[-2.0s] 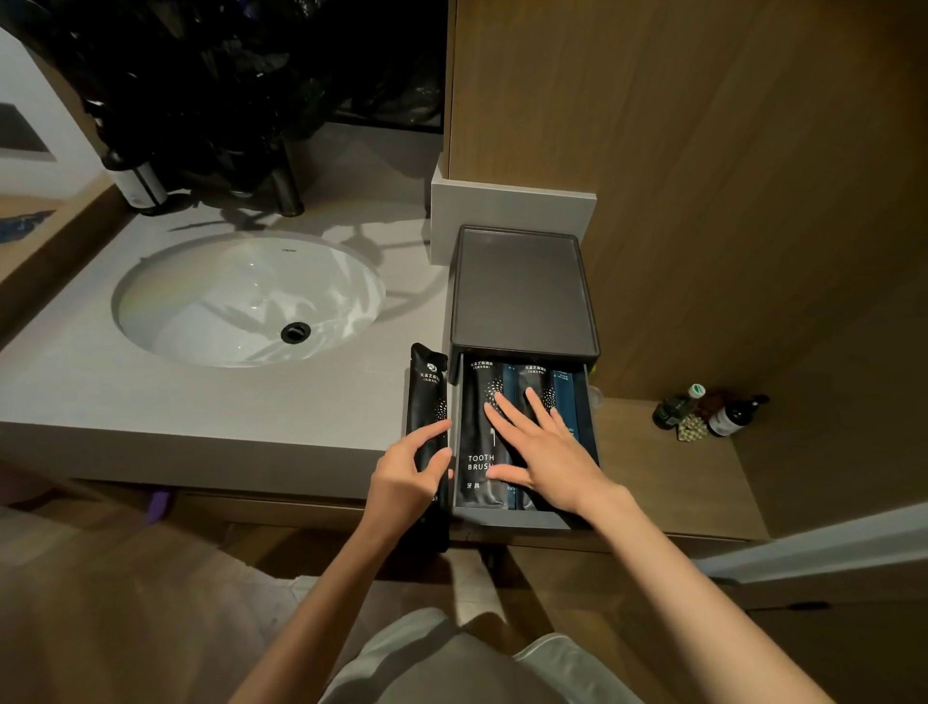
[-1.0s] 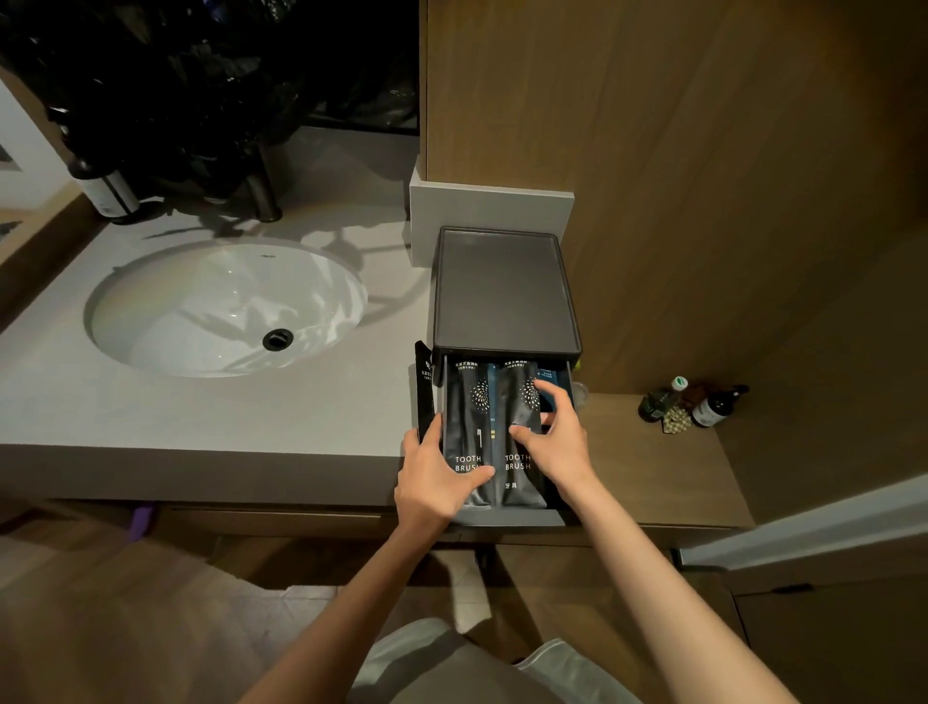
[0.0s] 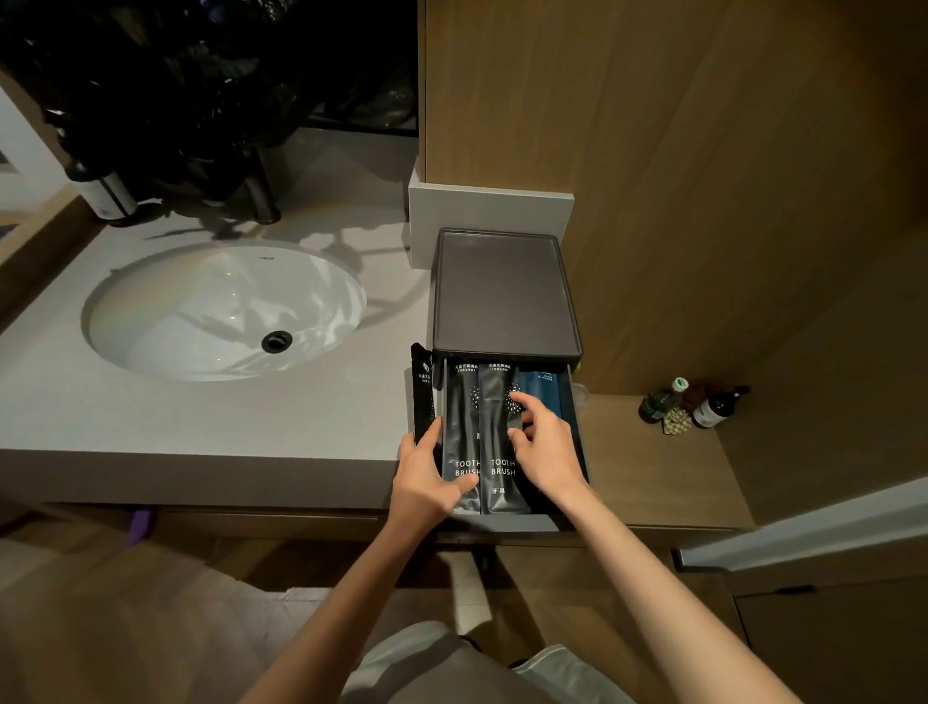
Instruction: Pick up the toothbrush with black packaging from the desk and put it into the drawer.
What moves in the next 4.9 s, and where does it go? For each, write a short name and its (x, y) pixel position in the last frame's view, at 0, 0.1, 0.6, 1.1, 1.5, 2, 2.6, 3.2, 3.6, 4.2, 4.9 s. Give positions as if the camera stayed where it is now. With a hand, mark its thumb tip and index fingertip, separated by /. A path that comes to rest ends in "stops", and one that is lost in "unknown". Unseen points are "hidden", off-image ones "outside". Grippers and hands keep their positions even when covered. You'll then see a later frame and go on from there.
black toothbrush packet: (423, 409) (423, 409) (423, 409) (412, 409) (439, 426) (537, 445) (577, 470) (559, 451) (529, 440) (520, 436) (514, 437)
left hand: (478, 476)/(438, 414) (478, 478)/(437, 415) (472, 480)/(439, 421) (433, 436)/(439, 407) (442, 420)/(430, 394) (517, 427)/(507, 421) (529, 464)/(523, 428) (520, 462)/(525, 416) (503, 465)/(501, 404) (501, 469)/(499, 406) (506, 473)/(493, 407)
right hand: (514, 428)/(512, 388) (515, 428)/(510, 381) (481, 436)/(482, 390) (487, 428)/(481, 390) (496, 389)/(488, 373) (550, 412)/(560, 383) (587, 428)/(574, 408) (578, 412)/(565, 392) (552, 407)/(538, 386) (522, 438)/(517, 389) (512, 453)/(508, 388)

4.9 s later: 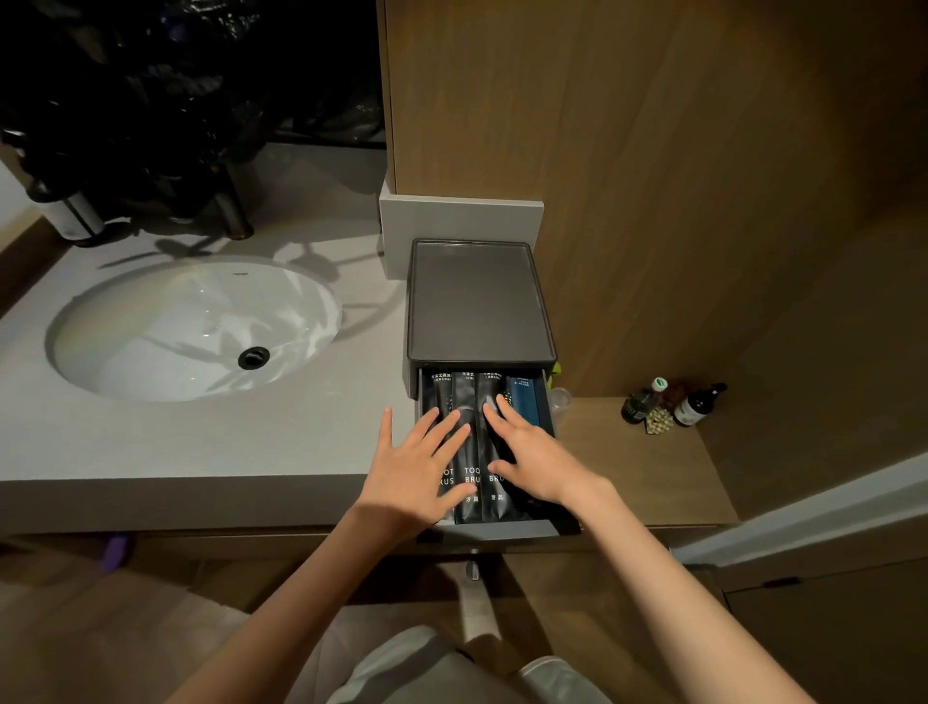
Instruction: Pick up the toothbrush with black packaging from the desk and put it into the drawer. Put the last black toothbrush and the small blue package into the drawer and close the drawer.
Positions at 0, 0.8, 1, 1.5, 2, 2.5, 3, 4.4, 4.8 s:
black toothbrush packet: hidden hidden hidden hidden (45, 274) (45, 274) (45, 274) (6, 273) outside
left hand: (483, 481)/(469, 415) (315, 522)/(318, 487) (197, 631)/(192, 596) outside outside outside outside outside outside
right hand: (490, 460)/(484, 396) (427, 455)/(406, 420) (326, 536)/(301, 508) (12, 651)/outside outside outside outside outside/(6, 280) outside

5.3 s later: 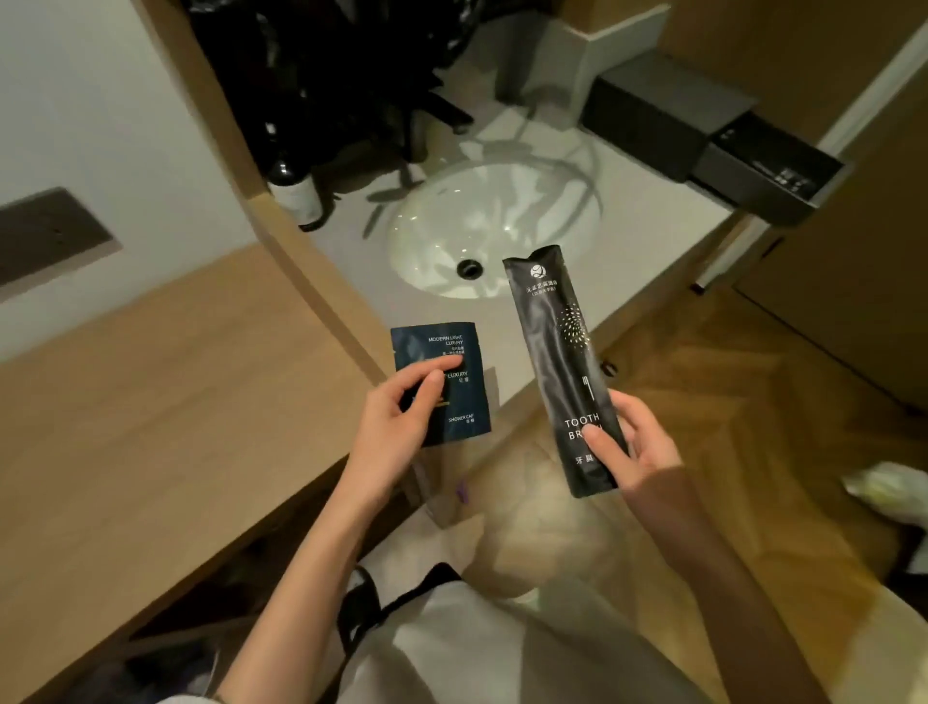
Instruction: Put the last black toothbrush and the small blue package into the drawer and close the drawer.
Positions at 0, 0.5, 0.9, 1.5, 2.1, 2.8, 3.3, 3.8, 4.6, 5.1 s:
black toothbrush packet: (567, 372) (895, 394) outside outside (902, 83) (888, 87) (907, 74) outside outside outside
small blue package: (442, 382) (793, 376) (891, 224) (886, 102) (838, 128) (844, 121) (854, 115) (857, 112) (880, 97) outside
left hand: (439, 370)/(461, 354) (775, 363)/(793, 364) (887, 229)/(878, 238) (826, 125)/(841, 117) (786, 170)/(760, 162) (786, 168)/(762, 157) (785, 168)/(761, 157) (780, 168)/(754, 160) (781, 165)/(759, 157) (808, 129)/(797, 91)
right hand: (581, 433)/(580, 396) (854, 459)/(851, 435) (917, 300)/(925, 271) (887, 154)/(892, 112) (800, 148)/(790, 126) (793, 170)/(773, 142) (780, 165)/(762, 144) (781, 174)/(759, 143) (764, 177)/(739, 155) (819, 111)/(802, 105)

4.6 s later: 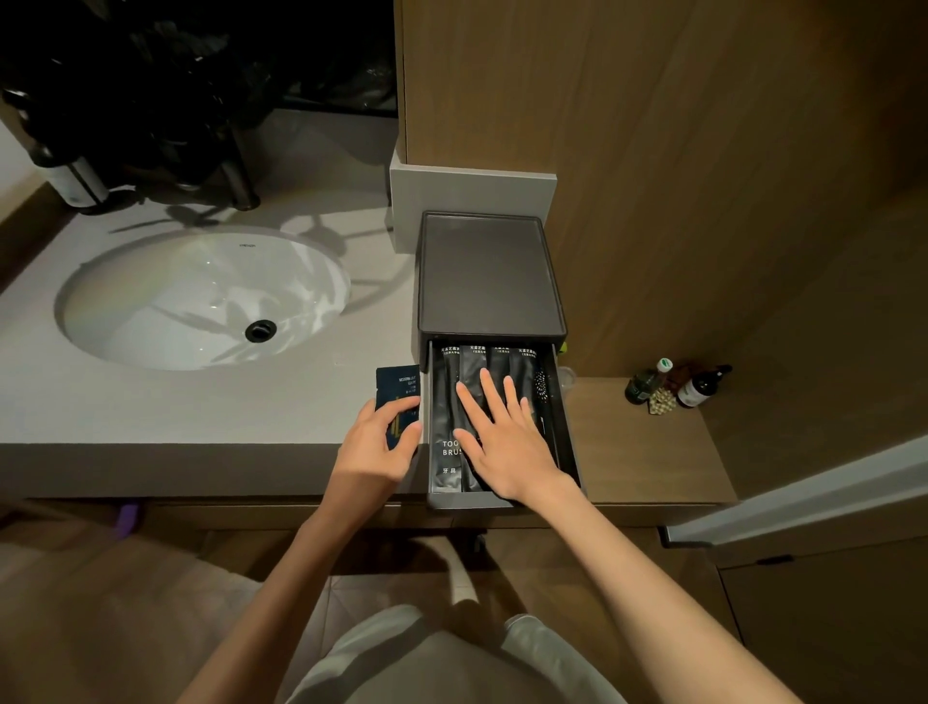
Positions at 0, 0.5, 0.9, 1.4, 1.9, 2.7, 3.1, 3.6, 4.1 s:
small blue package: (399, 401) (426, 385) (493, 403) (515, 433) (542, 451) (557, 460) (557, 460) (557, 460) hidden
dark gray drawer: (499, 425) (499, 425) (499, 425) (499, 425) (499, 425) (498, 424) (494, 411) (486, 375) (486, 352)
left hand: (419, 419)/(422, 392) (419, 392)/(393, 329) (452, 389)/(416, 330) (474, 400)/(471, 374) (511, 423)/(501, 389) (462, 502)/(455, 485) (456, 465)/(454, 444) (451, 387)/(455, 326) (444, 340)/(451, 317)
right hand: (457, 427)/(460, 380) (481, 381)/(475, 361) (526, 383)/(525, 371) (555, 430)/(555, 405) (565, 465)/(559, 426) (545, 503)/(528, 479) (540, 460)/(524, 440) (532, 387)/(517, 334) (529, 338)/(508, 308)

